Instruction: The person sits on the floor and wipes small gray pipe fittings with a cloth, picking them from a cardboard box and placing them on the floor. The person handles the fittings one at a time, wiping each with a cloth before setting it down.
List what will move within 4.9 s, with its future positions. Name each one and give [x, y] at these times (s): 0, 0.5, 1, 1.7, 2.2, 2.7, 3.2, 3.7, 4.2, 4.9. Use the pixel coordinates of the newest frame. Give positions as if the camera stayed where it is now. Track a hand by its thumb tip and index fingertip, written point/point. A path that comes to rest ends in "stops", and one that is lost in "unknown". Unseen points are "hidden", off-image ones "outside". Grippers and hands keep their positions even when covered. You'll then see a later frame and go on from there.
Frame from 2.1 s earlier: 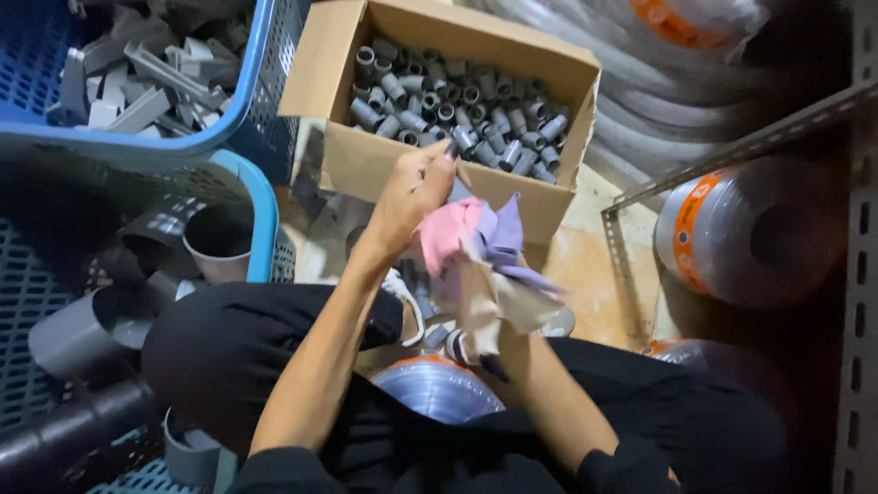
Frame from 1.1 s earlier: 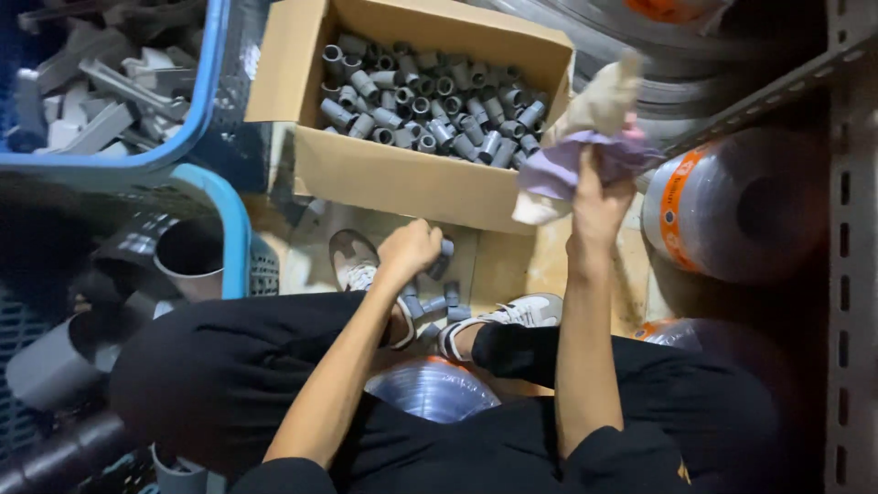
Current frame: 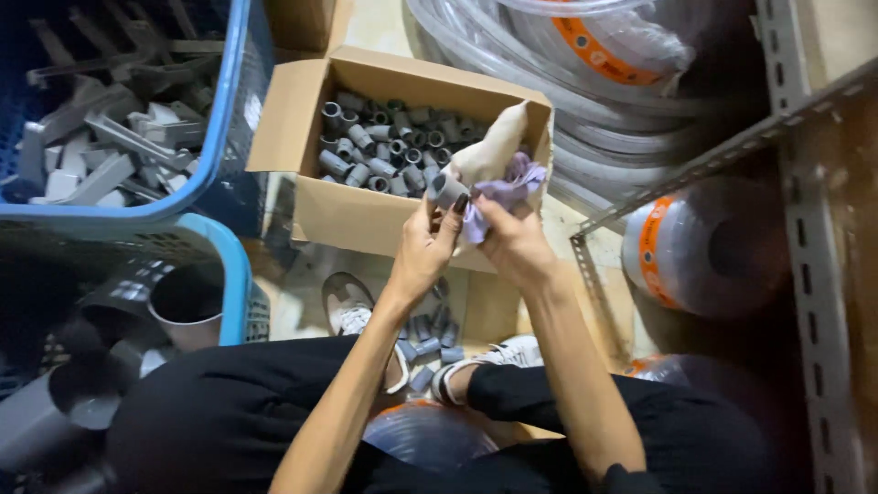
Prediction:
pink, purple and cream cloth: [497, 172] [595, 211] [506, 241] [490, 245] [600, 215] [475, 258] [506, 267] [566, 216] [487, 221] [448, 308]
small gray pipe fitting: [446, 192] [469, 212] [468, 239] [475, 236] [481, 234] [484, 253] [487, 272] [487, 224] [464, 219] [406, 212]
left hand: [457, 205]/[449, 181] [461, 211]/[475, 227] [498, 255]/[483, 231] [488, 243]/[504, 256] [470, 227]/[489, 231] [459, 228]/[455, 229] [483, 224]/[480, 263] [470, 225]/[480, 237] [451, 205]/[466, 234] [435, 207]/[454, 211]
right hand: [480, 193]/[482, 183] [574, 208]/[586, 213] [510, 225]/[498, 226] [504, 236]/[499, 282] [604, 201]/[616, 202] [492, 259]/[480, 224] [487, 241]/[486, 264] [556, 217]/[559, 216] [480, 251]/[504, 214] [458, 285]/[452, 249]

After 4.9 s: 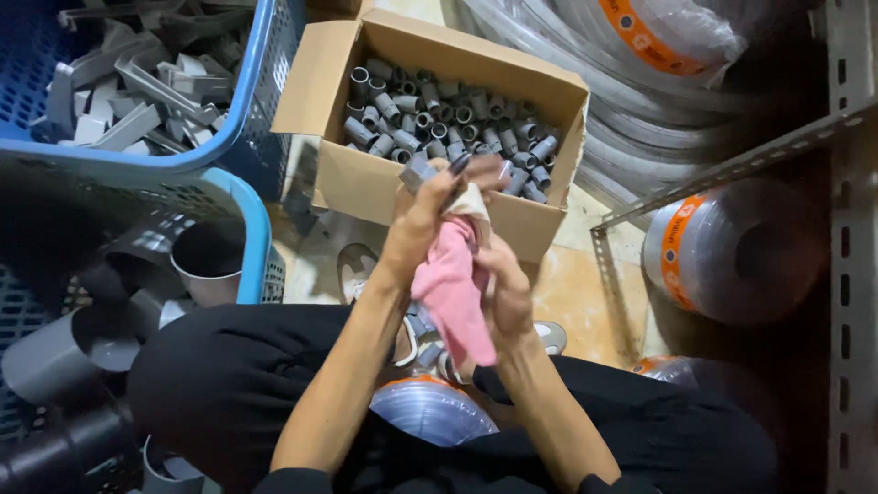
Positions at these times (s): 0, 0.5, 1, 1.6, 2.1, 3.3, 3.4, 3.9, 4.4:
pink, purple and cream cloth: [454, 279] [452, 251] [442, 252] [442, 235] [486, 233] [540, 215] [606, 214] [463, 235] [480, 228]
small gray pipe fitting: [420, 174] [444, 176] [422, 195] [444, 193] [430, 282] hidden hidden hidden hidden
left hand: [450, 171]/[469, 178] [465, 173]/[476, 195] [451, 182]/[455, 199] [441, 172]/[453, 172] [435, 273]/[423, 283] [443, 194]/[459, 201] [454, 202]/[463, 207] [475, 225]/[477, 213] [485, 237]/[495, 209]
right hand: [467, 256]/[463, 219] [462, 247]/[469, 241] [441, 256]/[441, 261] [456, 247]/[451, 266] [477, 204]/[498, 198] [574, 218]/[576, 211] [599, 217]/[608, 211] [486, 227]/[525, 202] [507, 220]/[491, 255]

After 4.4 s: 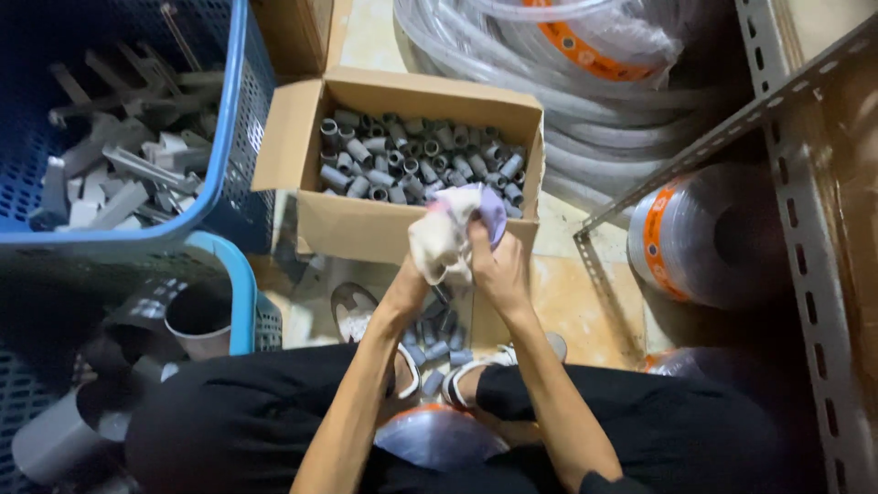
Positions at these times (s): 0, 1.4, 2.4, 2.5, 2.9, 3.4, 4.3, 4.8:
pink, purple and cream cloth: [453, 231] [489, 229] [412, 217] [399, 224] [418, 246] [453, 258] [440, 277] [464, 241]
small gray pipe fitting: hidden hidden [388, 207] [379, 203] [391, 209] [421, 220] [419, 223] [426, 252]
left hand: [456, 237]/[465, 212] [486, 256]/[461, 240] [397, 206]/[410, 206] [395, 205]/[406, 209] [395, 206]/[399, 213] [399, 221]/[426, 201] [418, 228]/[425, 197] [441, 245]/[425, 245]
right hand: [474, 218]/[469, 253] [489, 204]/[471, 225] [414, 272]/[429, 225] [401, 296]/[413, 239] [406, 313]/[417, 313] [474, 298]/[467, 280] [460, 302]/[465, 282] [447, 243]/[467, 237]

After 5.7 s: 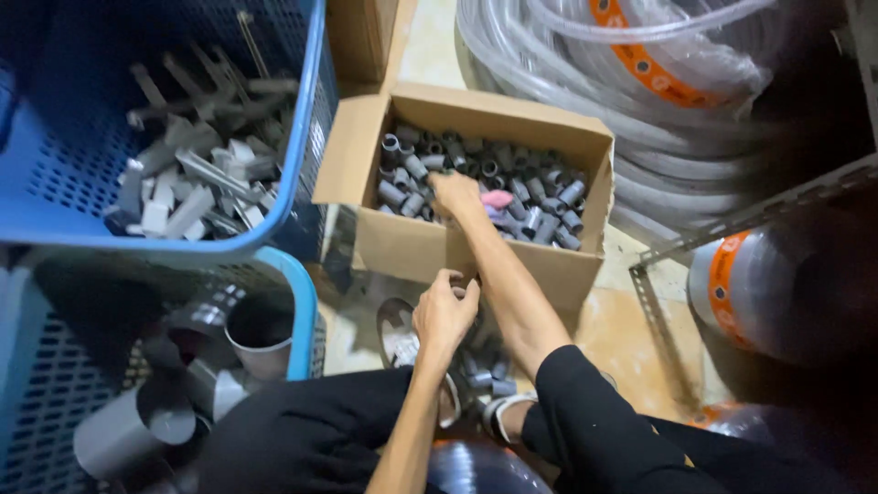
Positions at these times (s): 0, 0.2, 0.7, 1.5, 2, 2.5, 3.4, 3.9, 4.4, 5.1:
pink, purple and cream cloth: [494, 204] [501, 216] [502, 293] [516, 268] [547, 297] [516, 269] [539, 294] [518, 295] [544, 272] [484, 193]
small gray pipe fitting: hidden [443, 185] [475, 255] hidden hidden hidden [522, 293] [504, 293] [457, 343] hidden
left hand: [473, 285]/[460, 281] [459, 270]/[450, 266] [484, 265]/[481, 253] [520, 288]/[488, 256] [573, 323]/[494, 257] [519, 306]/[510, 279] [513, 289]/[525, 302] [505, 294]/[498, 307] [469, 347]/[443, 338] [487, 298]/[484, 290]
right hand: [432, 199]/[433, 184] [439, 202]/[438, 185] [501, 258]/[501, 247] [531, 279]/[511, 297] [564, 278]/[549, 276] [533, 284]/[516, 290] [530, 285]/[535, 272] [526, 279]/[529, 271] [566, 252]/[563, 248] [473, 222]/[463, 207]

